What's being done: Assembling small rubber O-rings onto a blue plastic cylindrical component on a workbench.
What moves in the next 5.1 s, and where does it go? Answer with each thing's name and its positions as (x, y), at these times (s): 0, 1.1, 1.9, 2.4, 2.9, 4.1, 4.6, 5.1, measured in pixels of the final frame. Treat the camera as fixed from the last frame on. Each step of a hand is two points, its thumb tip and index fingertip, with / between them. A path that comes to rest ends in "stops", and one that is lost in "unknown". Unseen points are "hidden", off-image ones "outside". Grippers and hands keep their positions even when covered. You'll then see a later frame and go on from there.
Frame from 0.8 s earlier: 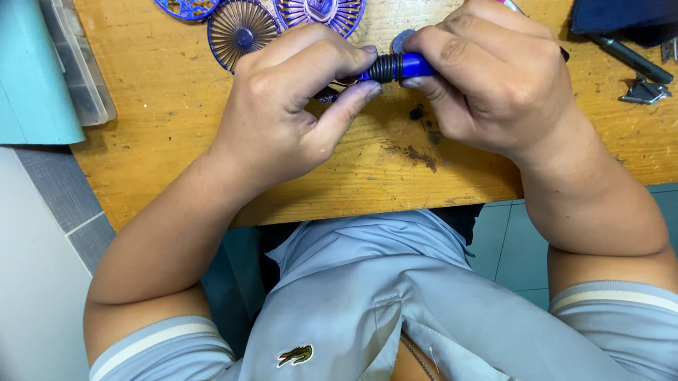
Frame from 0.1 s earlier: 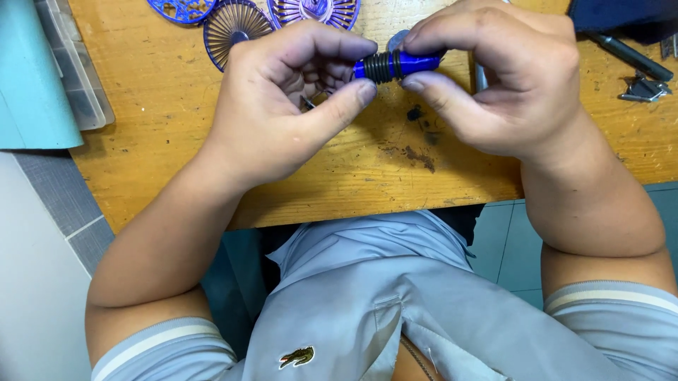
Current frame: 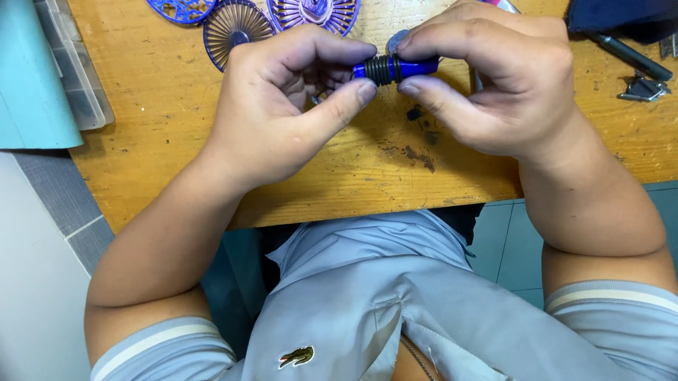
blue plastic cylinder with stacked black rings: (395, 68) (401, 79) (387, 91) (382, 94) (379, 101) (360, 71) (363, 53) (380, 75)
left hand: (370, 87)/(370, 54) (376, 94)/(376, 67) (393, 108)/(386, 86) (385, 100)/(377, 81) (386, 105)/(373, 84) (334, 92)/(343, 53) (350, 66)/(346, 40) (386, 101)/(361, 66)
right hand: (399, 74)/(409, 49) (400, 94)/(403, 54) (390, 105)/(396, 79) (381, 108)/(392, 84) (387, 113)/(396, 81) unknown

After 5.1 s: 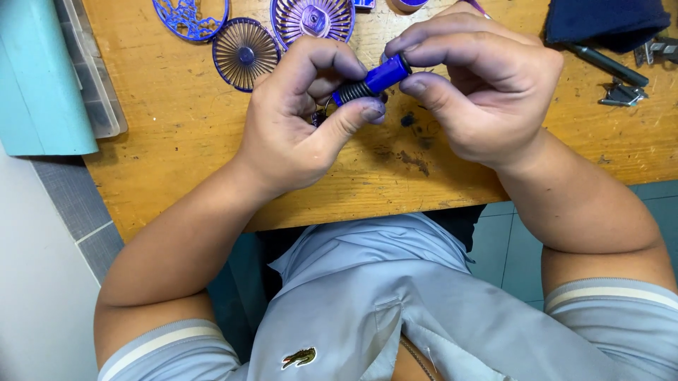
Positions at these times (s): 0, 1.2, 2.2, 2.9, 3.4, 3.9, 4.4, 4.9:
black rubber O-ring: (405, 64) (394, 81) (401, 68) (402, 75) (401, 78) (398, 80) (400, 80) (393, 83)
left hand: (377, 105)/(354, 74) (379, 109)/(367, 85) (380, 106)/(390, 52) (381, 110)/(390, 56) (375, 104)/(389, 59) (369, 105)/(386, 61) (370, 99)/(390, 61) (361, 97)/(377, 64)
right hand: (403, 73)/(410, 57) (395, 93)/(392, 73) (394, 78)/(413, 66) (399, 88)/(415, 73) (402, 81)/(406, 69) (398, 86)/(409, 73) (412, 80)/(415, 75) (402, 92)/(407, 90)

